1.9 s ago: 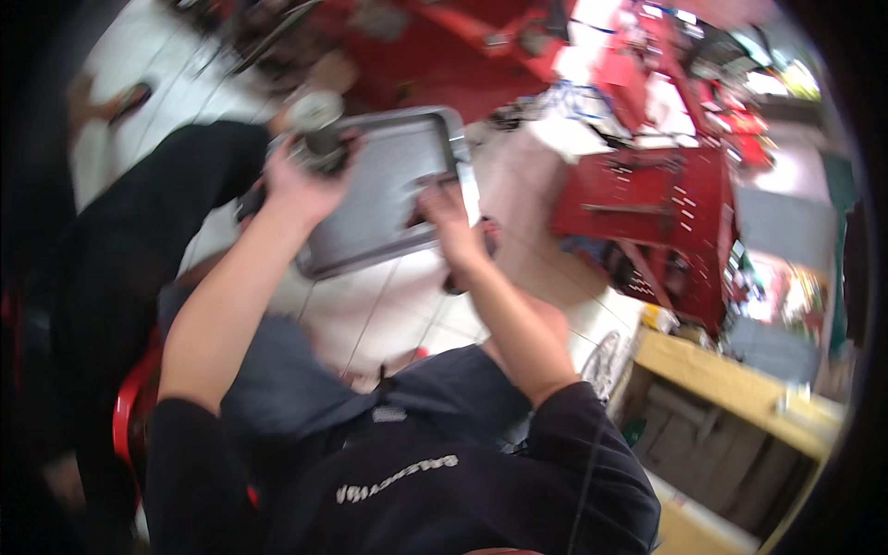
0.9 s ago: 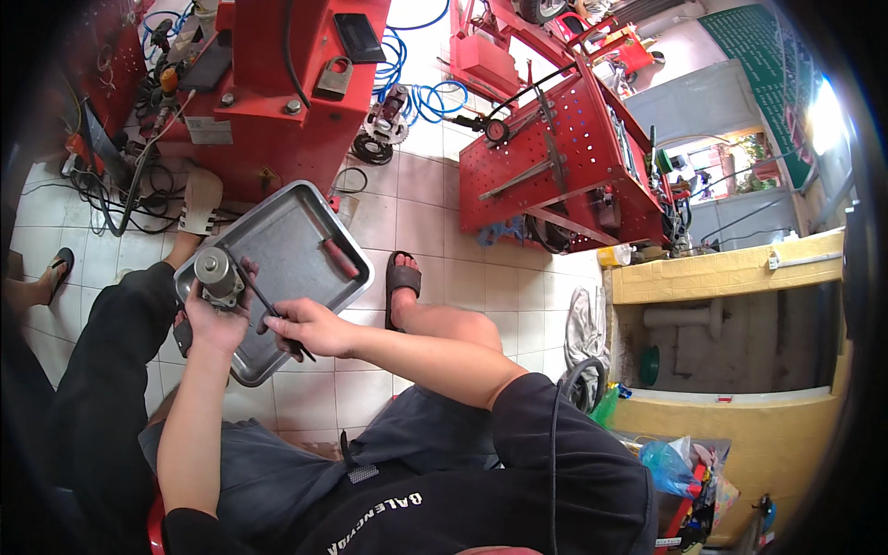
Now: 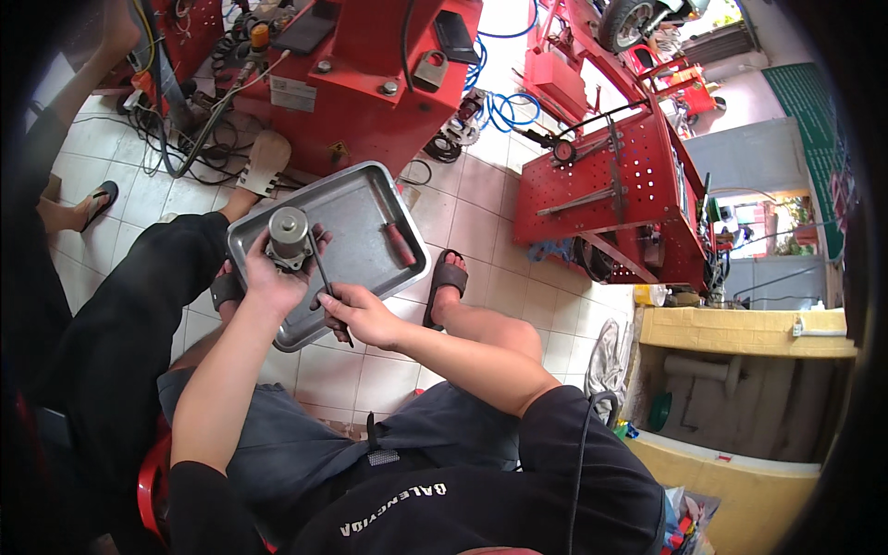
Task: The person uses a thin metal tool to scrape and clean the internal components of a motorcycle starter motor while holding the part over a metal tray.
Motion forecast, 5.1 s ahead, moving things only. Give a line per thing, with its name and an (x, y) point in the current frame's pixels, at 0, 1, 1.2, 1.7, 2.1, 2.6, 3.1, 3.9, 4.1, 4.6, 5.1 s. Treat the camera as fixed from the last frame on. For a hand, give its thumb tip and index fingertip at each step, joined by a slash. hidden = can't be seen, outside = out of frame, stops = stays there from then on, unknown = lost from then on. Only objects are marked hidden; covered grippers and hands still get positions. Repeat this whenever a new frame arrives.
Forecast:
metal starter motor: (289, 237) (290, 237) (288, 238) (281, 239) (279, 239) (273, 236) (274, 237) (276, 239) (283, 241) (290, 235) (320, 262)
long thin black metal tool: (329, 287) (330, 279) (329, 291) (324, 260) (321, 286) (319, 282) (323, 266) (329, 256) (351, 249) (345, 267) (340, 254)
left hand: (270, 228)/(302, 217) (270, 229)/(301, 217) (270, 231)/(302, 219) (260, 231)/(293, 218) (267, 233)/(296, 220) (258, 229)/(290, 218) (260, 228)/(292, 219) (260, 228)/(289, 221) (269, 227)/(299, 222) (268, 225)/(299, 215) (293, 226)/(314, 232)
right hand: (321, 295)/(323, 311) (331, 287)/(325, 304) (321, 301)/(322, 319) (328, 285)/(322, 301) (317, 304)/(320, 320) (317, 298)/(314, 317) (325, 281)/(322, 300) (333, 272)/(323, 287) (345, 265)/(334, 278) (344, 292)/(335, 299) (329, 290)/(350, 239)

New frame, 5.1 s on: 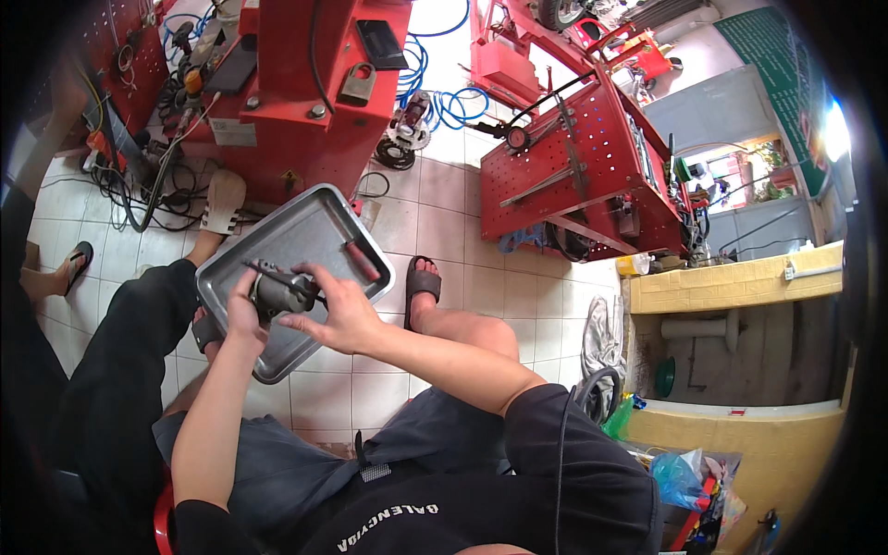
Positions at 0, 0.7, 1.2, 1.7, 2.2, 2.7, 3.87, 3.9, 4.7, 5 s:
metal starter motor: (279, 294) (285, 280) (284, 276) (276, 293) (274, 284) (180, 259) (199, 246) (202, 243) (285, 291) (280, 297)
long thin black metal tool: (293, 284) (306, 254) (327, 260) (310, 264) (298, 271) (316, 281) (285, 278) (292, 274) (303, 276) (300, 276)
left hand: (251, 263)/(272, 265) (253, 258)/(276, 261) (281, 270)/(304, 274) (249, 270)/(290, 256) (281, 263)/(292, 247) (196, 237)/(188, 231) (211, 229)/(213, 224) (215, 228)/(218, 223) (309, 292)/(304, 279) (297, 298)/(293, 282)
right hand: (288, 321)/(301, 268) (292, 281)/(309, 266) (309, 263)/(308, 282) (286, 301)/(285, 278) (303, 281)/(302, 293) (295, 299)/(305, 293) (280, 292)/(286, 283) (287, 288)/(292, 279) (314, 286)/(311, 273) (299, 300)/(298, 284)

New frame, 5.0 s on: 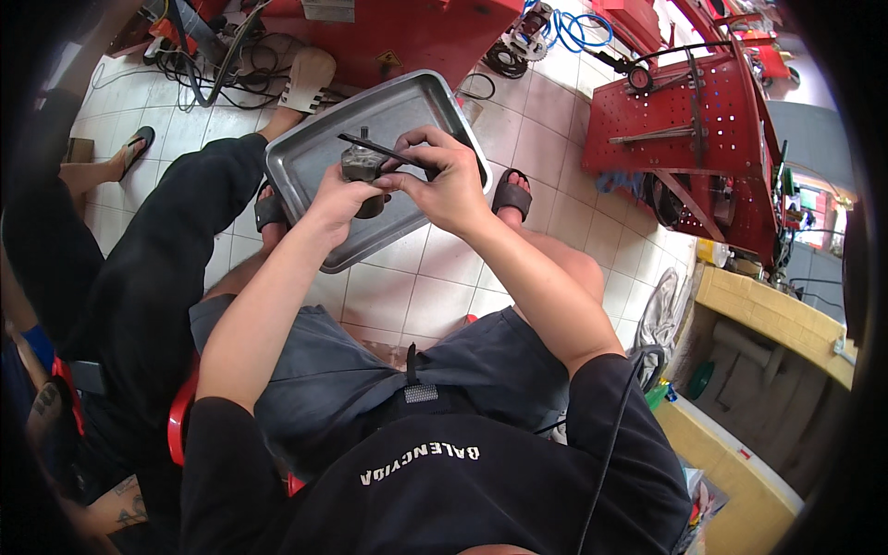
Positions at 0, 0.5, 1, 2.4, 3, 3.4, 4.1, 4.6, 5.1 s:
metal starter motor: (364, 178) (358, 178) (368, 185) (385, 198) (385, 199) (378, 196) (375, 188) (379, 190) (380, 194)
long thin black metal tool: (395, 155) (376, 163) (366, 178) (401, 187) (394, 196) (457, 131) (474, 137) (477, 141) (470, 160)
left hand: (384, 181)/(381, 163) (379, 192)/(377, 170) (381, 194)/(383, 174) (405, 198)/(411, 185) (403, 187)/(409, 183) (403, 192)/(404, 187) (398, 183)/(401, 181) (401, 184)/(403, 184) (400, 188)/(401, 191)
right hand: (388, 182)/(391, 164) (380, 189)/(389, 171) (389, 184)/(397, 163) (404, 183)/(401, 166) (399, 186)/(399, 168) (421, 146)/(423, 144) (457, 141)/(449, 130) (453, 147)/(444, 135) (429, 166)/(435, 158)

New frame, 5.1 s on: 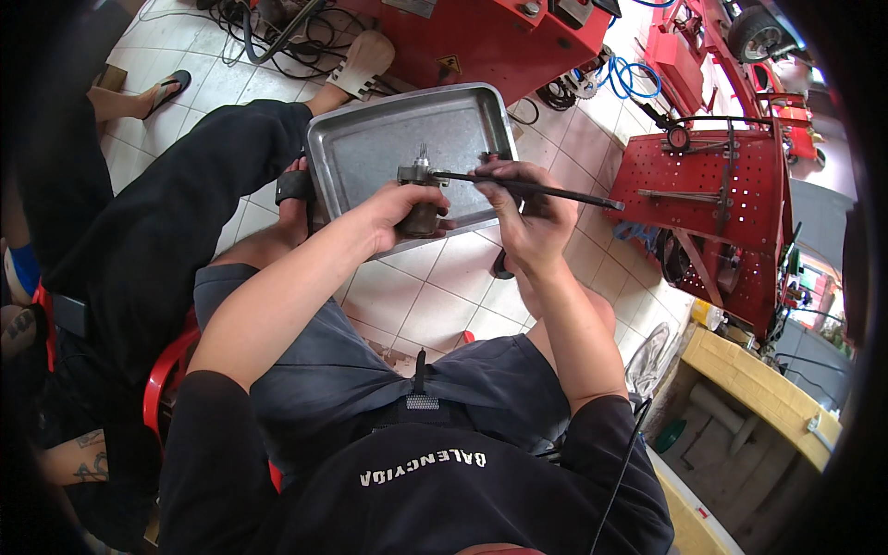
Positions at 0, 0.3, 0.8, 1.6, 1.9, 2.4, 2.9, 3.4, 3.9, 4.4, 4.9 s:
metal starter motor: (420, 197) (424, 201) (427, 208) (419, 210) (406, 206) (393, 191) (398, 186) (367, 130) (370, 135) (393, 141) (403, 166)
long thin black metal tool: (527, 187) (537, 180) (536, 177) (528, 187) (506, 190) (498, 166) (548, 143) (406, 203) (443, 186) (485, 168) (502, 149)
left hand: (442, 196)/(441, 199) (447, 200)/(447, 202) (449, 208)/(448, 208) (440, 209)/(441, 213) (426, 203)/(426, 206) (406, 178)/(409, 186) (413, 170)/(409, 170) (390, 123)/(388, 120) (390, 125)/(393, 128) (417, 141)/(416, 132) (428, 176)/(434, 159)
right hand: (486, 184)/(494, 177) (498, 182)/(534, 125) (524, 171)/(554, 127) (494, 187)/(495, 175) (484, 190)/(477, 184) (472, 172)/(472, 160) (537, 137)/(530, 133) (397, 222)/(408, 210) (373, 204)/(373, 203) (466, 187)/(472, 174) (457, 169)/(465, 162)

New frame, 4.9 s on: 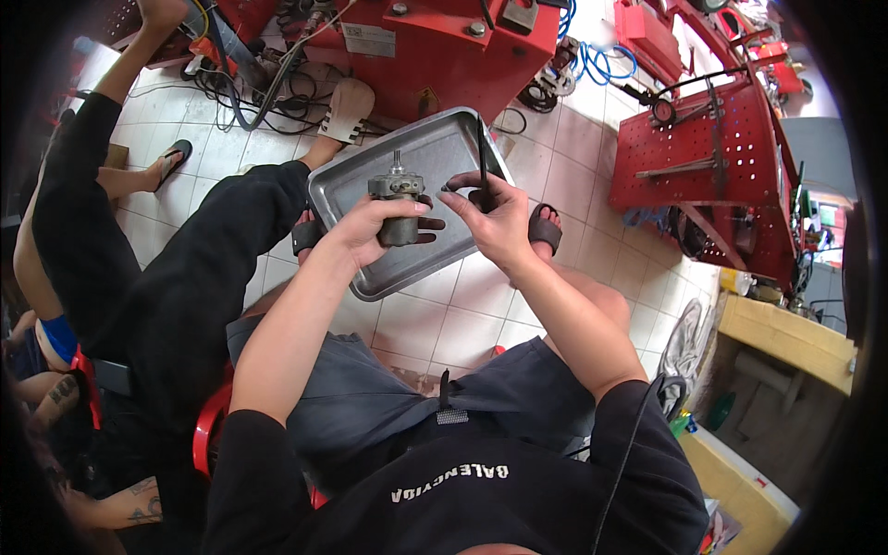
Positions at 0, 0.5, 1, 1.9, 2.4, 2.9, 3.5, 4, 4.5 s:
metal starter motor: (397, 207) (408, 220) (409, 233) stops
long thin black metal tool: (483, 172) (448, 191) (444, 199) (441, 198) (442, 189) (442, 193) (452, 187) stops
left hand: (420, 212)/(424, 194) (428, 226)/(435, 208) (425, 236)/(434, 215) stops
right hand: (445, 200)/(452, 192) (437, 215)/(444, 200) (446, 224)/(452, 208) (436, 224)/(443, 203) (440, 222)/(445, 199) (435, 229)/(444, 203) (442, 223)/(447, 198) stops

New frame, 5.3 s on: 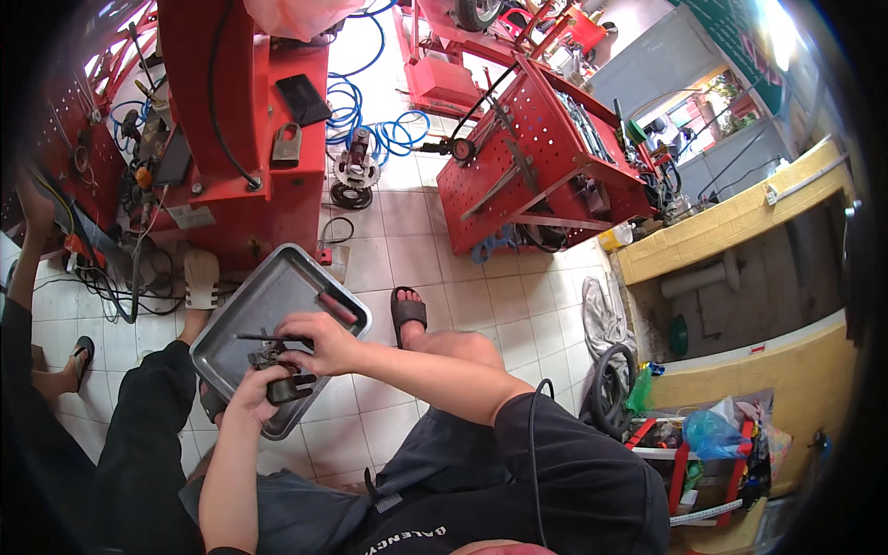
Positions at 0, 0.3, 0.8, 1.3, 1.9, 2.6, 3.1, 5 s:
metal starter motor: (276, 376) (279, 375) (279, 376) (280, 374) (277, 373) (260, 355) (268, 355) (254, 344)
long thin black metal tool: (279, 339) (274, 339) (280, 339) (283, 341) (275, 347) (326, 299) (328, 318) (328, 344)
left hand: (285, 373)/(287, 355) (287, 373)/(288, 356) (292, 372)/(291, 355) (291, 370)/(293, 354) (288, 371)/(288, 354) (275, 346)/(272, 335) (284, 349)/(280, 340) (275, 343)/(262, 331)
right hand: (288, 360)/(284, 341) (287, 361)/(284, 340) (291, 358)/(285, 341) (292, 356)/(287, 341) (289, 358)/(286, 340) (319, 304)/(312, 297) (319, 320)/(315, 318) (312, 344)/(300, 340)

